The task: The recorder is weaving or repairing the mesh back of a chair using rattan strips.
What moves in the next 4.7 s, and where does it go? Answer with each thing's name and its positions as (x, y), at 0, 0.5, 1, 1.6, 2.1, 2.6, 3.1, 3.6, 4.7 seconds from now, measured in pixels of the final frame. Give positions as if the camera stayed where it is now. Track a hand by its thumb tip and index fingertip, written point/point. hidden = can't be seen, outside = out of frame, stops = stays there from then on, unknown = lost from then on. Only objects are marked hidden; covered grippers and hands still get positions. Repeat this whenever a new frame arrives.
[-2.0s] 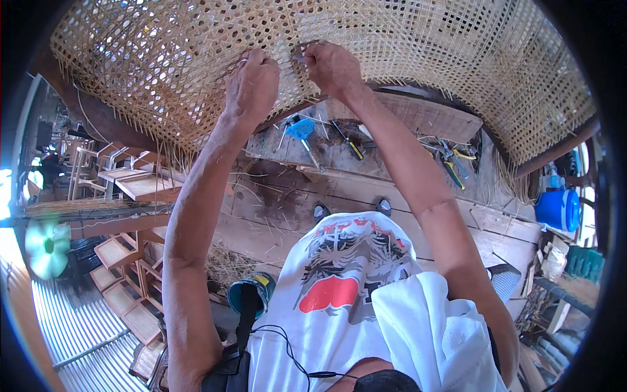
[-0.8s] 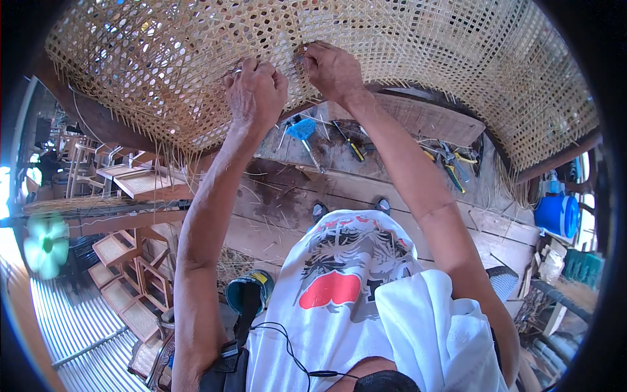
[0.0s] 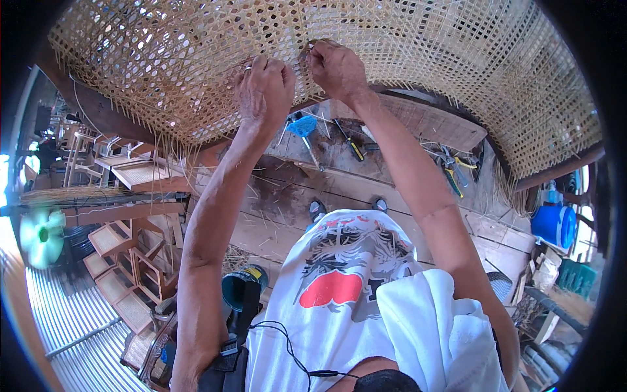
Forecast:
thin rattan strip: (298, 67) (301, 66) (303, 67) (305, 64) (304, 63) (298, 58) (313, 61) (343, 94) (307, 71)
small metal weaving pick: (307, 57) (306, 57) (306, 57) (306, 55) (307, 55) (304, 57) (317, 64) (395, 126) (321, 61)
left hand: (286, 69)/(280, 68) (287, 69)/(281, 69) (289, 69)/(283, 69) (291, 67)/(283, 68) (291, 67)/(285, 65) (281, 65)/(282, 61) (284, 49)/(309, 41) (332, 72)/(347, 67) (296, 79)/(293, 74)
right hand: (313, 57)/(313, 54) (313, 58)/(315, 55) (312, 57)/(312, 54) (307, 56)/(308, 49) (308, 56)/(311, 51) (307, 57)/(310, 52) (319, 66)/(325, 66) (396, 126)/(401, 133) (328, 67)/(327, 62)

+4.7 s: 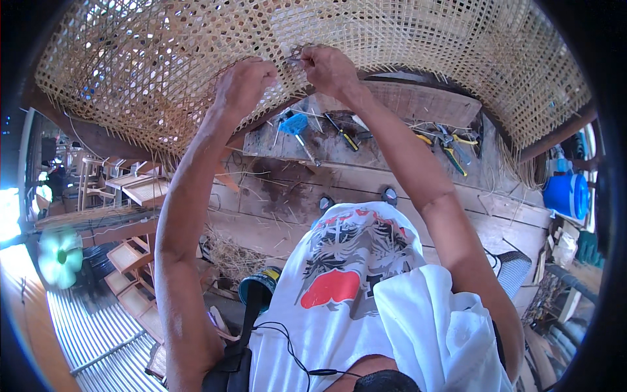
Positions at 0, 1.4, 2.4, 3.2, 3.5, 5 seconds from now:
left hand: (272, 80)/(269, 76) (270, 78)/(262, 80) (270, 77)/(264, 78) (269, 71)/(264, 72) (269, 72)/(265, 74) (283, 75)/(290, 54)
right hand: (303, 63)/(302, 59) (290, 59)/(292, 56) stops

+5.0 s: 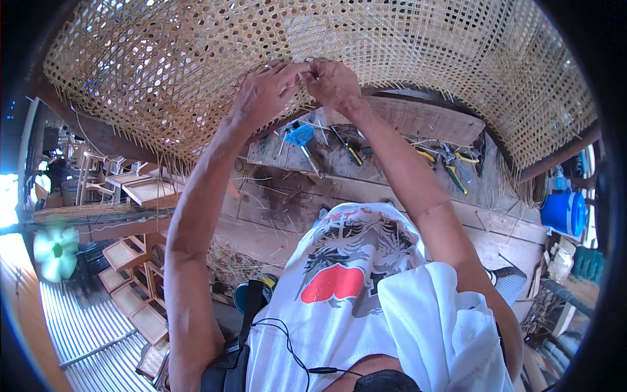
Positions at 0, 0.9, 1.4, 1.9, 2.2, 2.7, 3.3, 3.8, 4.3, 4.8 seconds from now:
thin rattan strip: (304, 74) (334, 102) (340, 105) (298, 82) (303, 86) (305, 82) (299, 77) (304, 76) (302, 76) (318, 79)
small metal weaving pick: (307, 73) (392, 130) (379, 107) (314, 74) (316, 76) (307, 72) (307, 73) (307, 73) (307, 72) (332, 84)
left hand: (295, 87)/(304, 66) (315, 73)/(320, 70) (321, 103)/(326, 103) (283, 88)/(281, 86) (289, 86)/(284, 86) (294, 83)/(286, 82) (286, 80)/(283, 78) (297, 77)/(290, 75) (294, 87)/(297, 83) (301, 65)/(316, 55)
right hand: (303, 75)/(311, 73) (394, 128)/(399, 133) (384, 112)/(386, 114) (320, 77)/(321, 76) (319, 75)/(320, 74) (315, 74)/(314, 69) (314, 74)/(314, 70) (309, 75)/(313, 71) (306, 77)/(314, 74) (334, 84)/(341, 85)

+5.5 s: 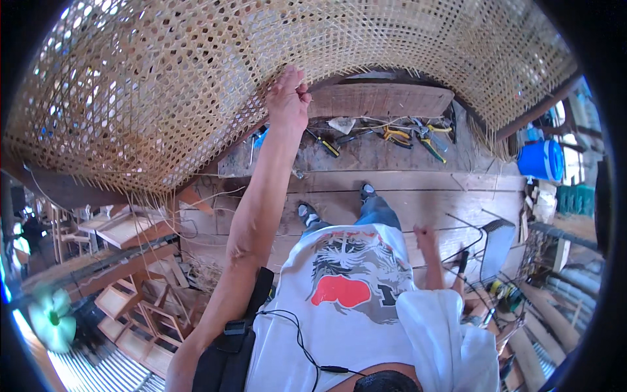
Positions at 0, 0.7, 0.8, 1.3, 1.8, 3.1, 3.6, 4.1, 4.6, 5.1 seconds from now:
thin rattan strip: (308, 86) (303, 97) (301, 99) (306, 85) hidden (150, 160) (76, 124) (90, 123) (205, 157) (285, 185)
left hand: (292, 68)/(293, 73) (273, 81)/(280, 83) (269, 80)/(277, 84) (271, 71)/(286, 77) (121, 86)/(103, 95) (157, 178)/(142, 173) (65, 133)/(65, 141) (87, 125)/(93, 130) (90, 124)/(90, 126) (259, 207)/(265, 207)
right hand: (414, 227)/(418, 237) (443, 175)/(452, 179) (440, 175)/(448, 177) (408, 161)/(415, 160) (412, 159)/(419, 161) (422, 182)/(426, 185) (401, 239)/(408, 243) (398, 206)/(402, 210) (399, 238)/(406, 241) (408, 269)/(413, 273)

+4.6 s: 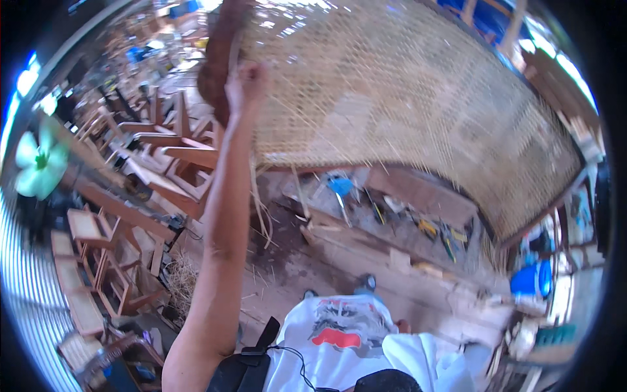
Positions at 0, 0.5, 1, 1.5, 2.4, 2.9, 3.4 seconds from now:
thin rattan strip: (308, 161) (333, 226) (343, 223) (383, 170) hidden hidden (406, 221)
small metal weaving pick: hidden hidden (412, 313) (413, 337) hidden hidden hidden
left hand: (265, 67)/(259, 69) (304, 231)/(308, 235) (331, 226)/(328, 218) (383, 149)/(381, 154) (309, 310)/(310, 316) (384, 257)/(379, 254) (403, 229)/(401, 227)
right hand: (392, 321)/(396, 326) (390, 350)/(392, 356) (412, 312)/(413, 319) (412, 335)/(412, 342) (416, 223)/(414, 216) (420, 224)/(417, 219) (415, 232)/(411, 229)

